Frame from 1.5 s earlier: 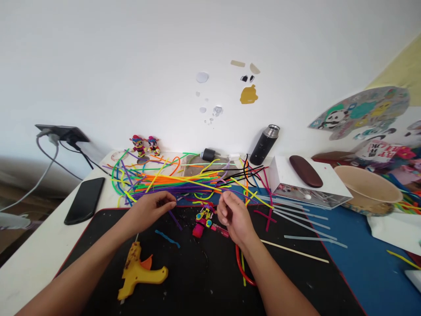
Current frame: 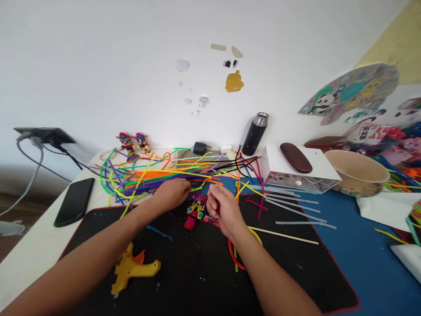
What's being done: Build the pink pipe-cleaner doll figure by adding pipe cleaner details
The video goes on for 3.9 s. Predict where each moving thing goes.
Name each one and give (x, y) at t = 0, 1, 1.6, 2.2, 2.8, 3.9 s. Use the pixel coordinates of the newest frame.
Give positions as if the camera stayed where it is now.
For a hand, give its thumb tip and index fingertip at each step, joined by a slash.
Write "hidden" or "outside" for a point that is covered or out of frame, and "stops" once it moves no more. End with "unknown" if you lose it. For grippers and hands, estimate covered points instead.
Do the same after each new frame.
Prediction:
short yellow pipe cleaner piece: (197, 188) (188, 195) (187, 199) (186, 195) (196, 194) (187, 192)
left hand: (188, 190)/(188, 195) (180, 194)/(181, 197) (182, 201)/(185, 200) (176, 194)/(179, 195) (195, 195)/(197, 197) (180, 189)/(179, 193)
right hand: (209, 184)/(210, 196) (200, 192)/(199, 193) (196, 200)/(196, 204) (195, 198)/(195, 200) stops

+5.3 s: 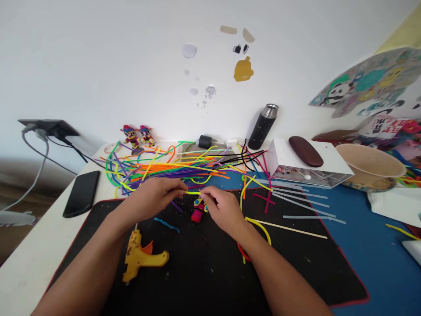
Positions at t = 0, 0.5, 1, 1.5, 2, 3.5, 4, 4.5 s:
short yellow pipe cleaner piece: (192, 193) (182, 172) (151, 148) (135, 139) (165, 154) (194, 174) (201, 181) (201, 183)
pink lighter: hidden hidden (216, 217) (216, 217) (215, 216) (202, 200) (212, 194) (212, 192)
left hand: (182, 190)/(187, 193) (174, 176)/(174, 183) (152, 157)/(151, 161) (140, 152)/(139, 156) (163, 165)/(163, 170) (188, 180)/(189, 185) (193, 184)/(192, 194) (194, 184)/(186, 199)
right hand: (201, 194)/(198, 197) (202, 191)/(200, 196) (218, 194)/(218, 200) (163, 298)/(163, 291) (215, 218)/(217, 214) (203, 183)/(202, 190) (212, 183)/(208, 198) (210, 183)/(209, 198)

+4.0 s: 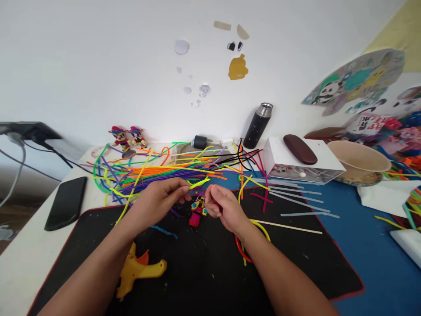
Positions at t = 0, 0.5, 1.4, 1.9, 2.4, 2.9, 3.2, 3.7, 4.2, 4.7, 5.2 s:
short yellow pipe cleaner piece: (199, 183) (199, 186) (201, 189) (202, 193) (196, 183) (198, 179) (204, 188) (203, 185) (204, 185) (199, 192) (198, 193)
pink lighter: (211, 197) (211, 196) (216, 187) (220, 187) (219, 185) (205, 190) (204, 197) (204, 197) (205, 201) (208, 198) (208, 199)
left hand: (191, 188)/(189, 198) (191, 188)/(183, 204) (195, 195)/(192, 205) (197, 199)/(197, 203) (192, 192)/(190, 197) (198, 190)/(196, 192) (200, 196)/(201, 199) (200, 195)/(200, 198) (201, 194)/(199, 200) (192, 195)/(190, 200) (191, 195)/(181, 210)
right hand: (210, 186)/(207, 201) (208, 186)/(208, 201) (208, 185)/(208, 188) (208, 184)/(213, 192) (210, 182)/(208, 187) (203, 190)/(196, 195) (199, 194)/(197, 203) (198, 195)/(196, 206) (190, 205)/(203, 210) (198, 195)/(208, 210) (200, 195)/(209, 210)

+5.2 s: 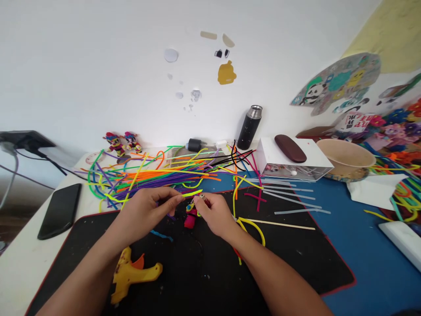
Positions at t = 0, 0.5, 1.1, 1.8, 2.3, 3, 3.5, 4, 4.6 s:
left hand: (184, 196)/(175, 212) (184, 196)/(182, 201) (185, 199)/(184, 203) (184, 199)/(186, 202) (184, 198)/(185, 201) (184, 197)/(182, 206) (186, 198)/(185, 204) stops

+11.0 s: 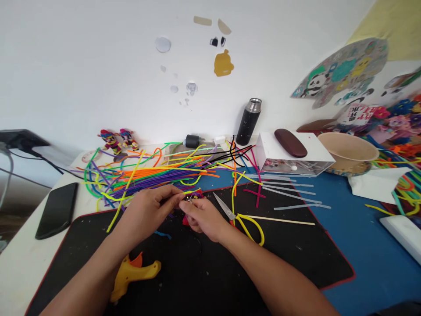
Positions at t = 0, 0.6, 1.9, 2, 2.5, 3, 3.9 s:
short yellow pipe cleaner piece: (191, 192) (188, 188) (191, 190) (188, 187) (185, 182) (190, 186) (194, 192)
pink lighter: (191, 201) (211, 184) (214, 182) (212, 183) (203, 194) (196, 197) (196, 198)
right hand: (178, 203)/(192, 214) (203, 179)/(201, 188) (201, 179)/(205, 186) (203, 179)/(204, 187) (203, 182)/(202, 200) (187, 193)/(196, 209) (185, 197)/(195, 212)

